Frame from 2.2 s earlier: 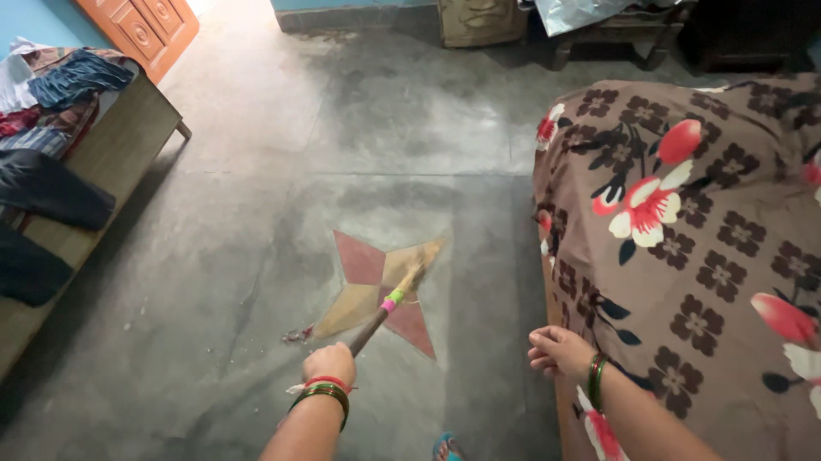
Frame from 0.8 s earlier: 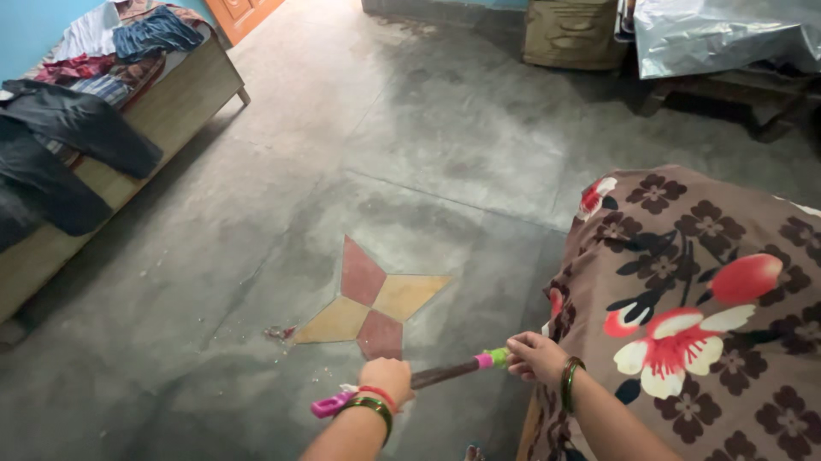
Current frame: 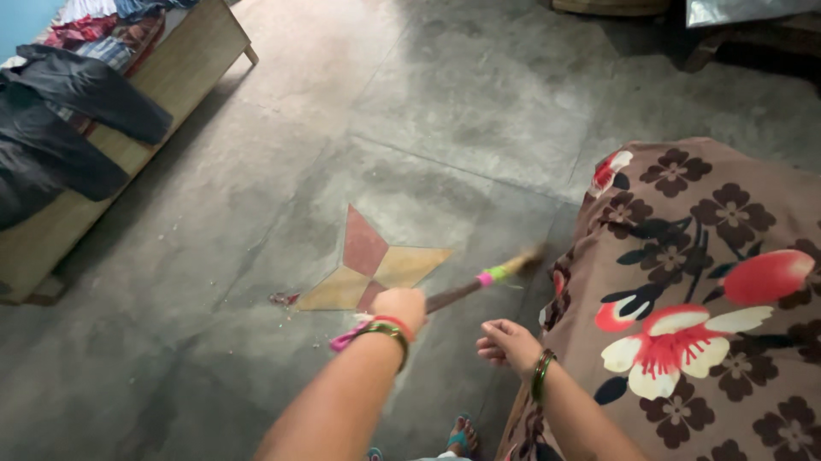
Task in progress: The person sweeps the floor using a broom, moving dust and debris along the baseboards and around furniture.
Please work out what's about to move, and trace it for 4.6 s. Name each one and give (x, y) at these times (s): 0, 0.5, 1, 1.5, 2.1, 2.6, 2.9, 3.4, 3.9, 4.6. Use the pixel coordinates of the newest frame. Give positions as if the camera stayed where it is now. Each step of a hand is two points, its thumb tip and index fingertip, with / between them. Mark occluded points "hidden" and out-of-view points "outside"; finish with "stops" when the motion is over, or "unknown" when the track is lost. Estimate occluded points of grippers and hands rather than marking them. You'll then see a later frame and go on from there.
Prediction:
grass broom with pink handle: (455, 293) (482, 316) (474, 331) (385, 332) (232, 374) outside outside outside outside (208, 460)
left hand: (420, 316)/(412, 309) (457, 336)/(444, 333) (450, 382)/(449, 368) (374, 379)/(371, 382) (256, 412)/(258, 419) outside outside outside outside outside
right hand: (487, 324)/(483, 327) (521, 280)/(512, 282) (510, 292)/(499, 295) (452, 293)/(449, 297) (359, 338)/(359, 341) (317, 413)/(323, 413) (327, 417)/(335, 416) (322, 424)/(332, 421) (300, 438)/(309, 434) (324, 420)/(332, 418)

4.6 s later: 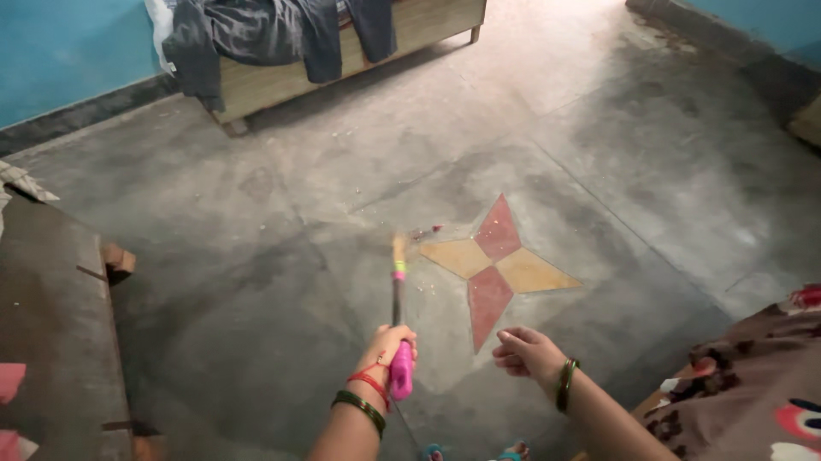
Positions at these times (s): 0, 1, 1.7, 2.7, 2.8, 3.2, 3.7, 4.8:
grass broom with pink handle: (398, 305) (479, 343) (545, 350) (633, 367) (636, 344) (596, 356) (598, 332) (451, 312)
left hand: (413, 336)/(410, 339) (503, 379)/(495, 378) (579, 379)/(578, 383) (697, 371)/(691, 368) (694, 369)/(687, 367) (669, 367)/(627, 369) (631, 362)/(622, 358) (478, 340)/(483, 344)
right hand: (504, 332)/(498, 337) (566, 378)/(555, 380) (602, 382)/(588, 383) (682, 352)/(650, 375) (678, 345)/(643, 360) (653, 353)/(623, 372) (624, 339)/(595, 349) (474, 326)/(469, 330)

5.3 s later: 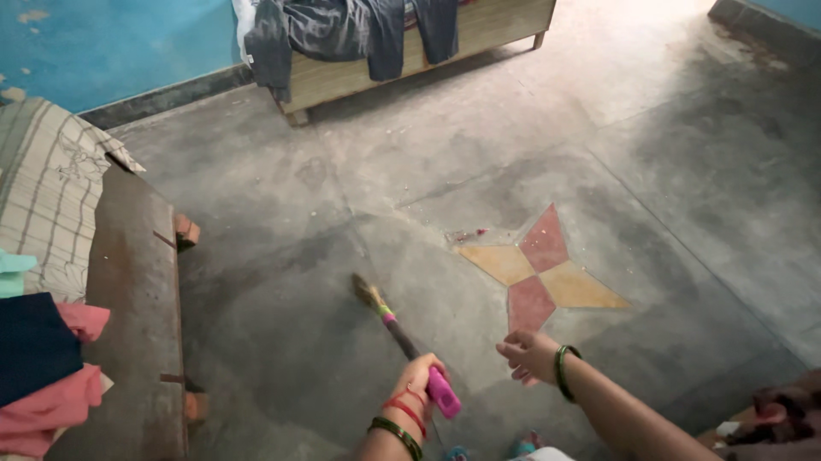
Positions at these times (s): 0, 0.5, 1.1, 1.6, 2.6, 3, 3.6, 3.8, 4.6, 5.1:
grass broom with pink handle: (403, 339) (469, 299) (400, 308) (474, 276) (413, 256) (335, 251) (397, 242) (366, 234) (391, 210) (331, 202)
left hand: (442, 362)/(442, 368) (475, 339)/(471, 340) (434, 323)/(419, 323) (476, 310)/(466, 301) (408, 289)/(397, 279) (357, 280)/(345, 273) (385, 279)/(382, 269) (369, 266)/(359, 257) (379, 237)/(375, 235) (348, 226)/(332, 224)
right hand: (500, 345)/(504, 349) (518, 318)/(523, 317) (526, 299)/(528, 301) (534, 292)/(535, 293) (475, 274)/(482, 273) (458, 269)/(467, 271) (449, 263)/(457, 265) (445, 262)/(452, 266) (440, 188)/(443, 196) (440, 177)/(442, 186)

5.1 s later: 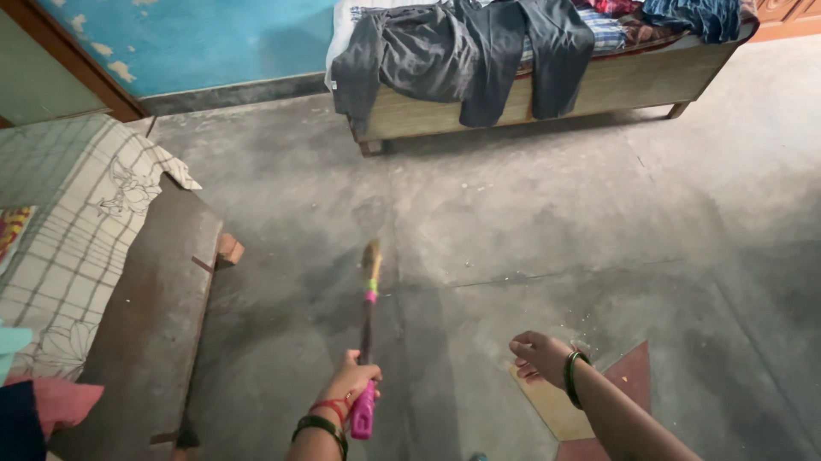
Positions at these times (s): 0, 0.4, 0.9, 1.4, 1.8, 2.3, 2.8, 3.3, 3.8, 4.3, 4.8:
grass broom with pink handle: (368, 329) (440, 347) (438, 309) (361, 292) (412, 285) (319, 244) (253, 273) (336, 260) (418, 282) (416, 276) (419, 314)
left hand: (379, 377)/(363, 354) (428, 390)/(418, 363) (425, 353)/(416, 328) (372, 325)/(359, 313) (384, 312)/(389, 303) (326, 275)/(321, 272) (270, 287)/(271, 292) (348, 293)/(342, 288) (396, 314)/(402, 304) (400, 310)/(398, 292) (436, 345)/(435, 348)
right hand: (513, 345)/(512, 348) (531, 332)/(528, 337) (535, 321)/(531, 326) (507, 309)/(506, 315) (477, 288)/(477, 296) (429, 257)/(435, 266) (396, 231)/(400, 240) (427, 250)/(432, 260) (472, 277)/(473, 285) (476, 296)/(475, 301) (505, 345)/(500, 348)

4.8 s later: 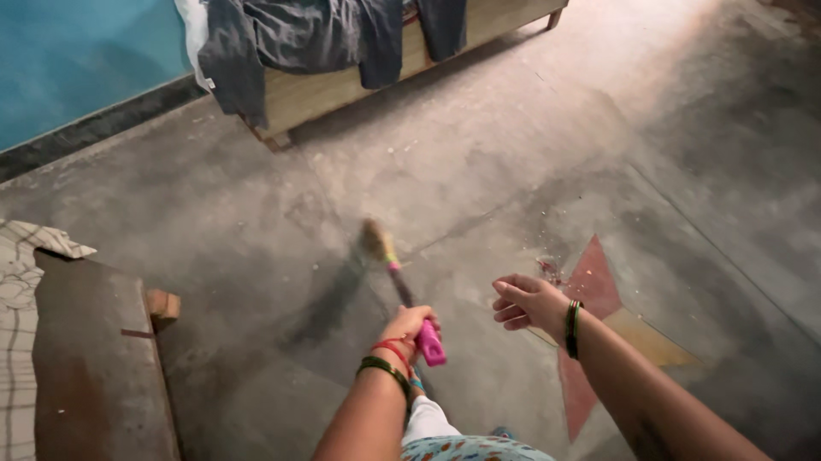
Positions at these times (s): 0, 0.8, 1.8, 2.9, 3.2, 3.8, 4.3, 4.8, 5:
grass broom with pink handle: (403, 289) (429, 297) (448, 273) (363, 221) (304, 236) (394, 202) (356, 170) (364, 156) (360, 131)
left hand: (431, 312)/(431, 315) (473, 307)/(472, 310) (474, 303)/(464, 297) (377, 250)/(360, 242) (346, 240)/(338, 245) (391, 225)/(390, 230) (377, 186)/(374, 190) (361, 175)/(359, 176) (350, 160)/(348, 155)
right hand: (501, 284)/(495, 289) (549, 307)/(537, 309) (528, 276)/(523, 279) (429, 222)/(431, 229) (421, 219)/(423, 226) (443, 182)/(444, 191) (446, 174)/(447, 183) (423, 132)/(426, 143) (398, 118)/(402, 130)

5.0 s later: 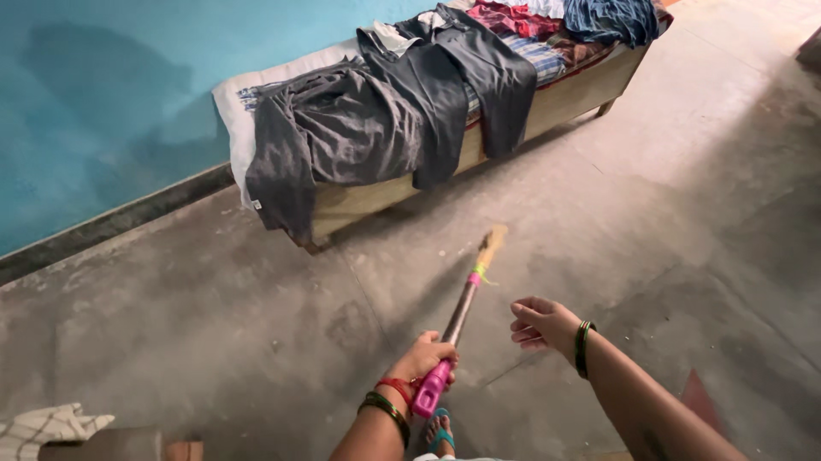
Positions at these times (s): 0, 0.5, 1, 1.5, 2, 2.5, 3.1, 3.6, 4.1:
grass broom with pink handle: (460, 311) (340, 279) (370, 258) (468, 275) (434, 272) (475, 319) (587, 341) (560, 374) (548, 332)
left hand: (452, 355)/(443, 338) (370, 300)/(371, 303) (380, 285)/(371, 279) (452, 304)/(449, 289) (445, 308)/(430, 297) (491, 355)/(484, 354) (585, 380)/(576, 376) (573, 402)/(566, 405) (561, 364)/(552, 364)
right hand: (515, 307)/(511, 310) (490, 267)/(489, 273) (510, 265)/(508, 271) (547, 283)/(544, 290) (566, 303)/(559, 309) (639, 365)/(626, 370) (679, 409)/(662, 409) (692, 428)/(675, 427) (661, 381)/(646, 381)

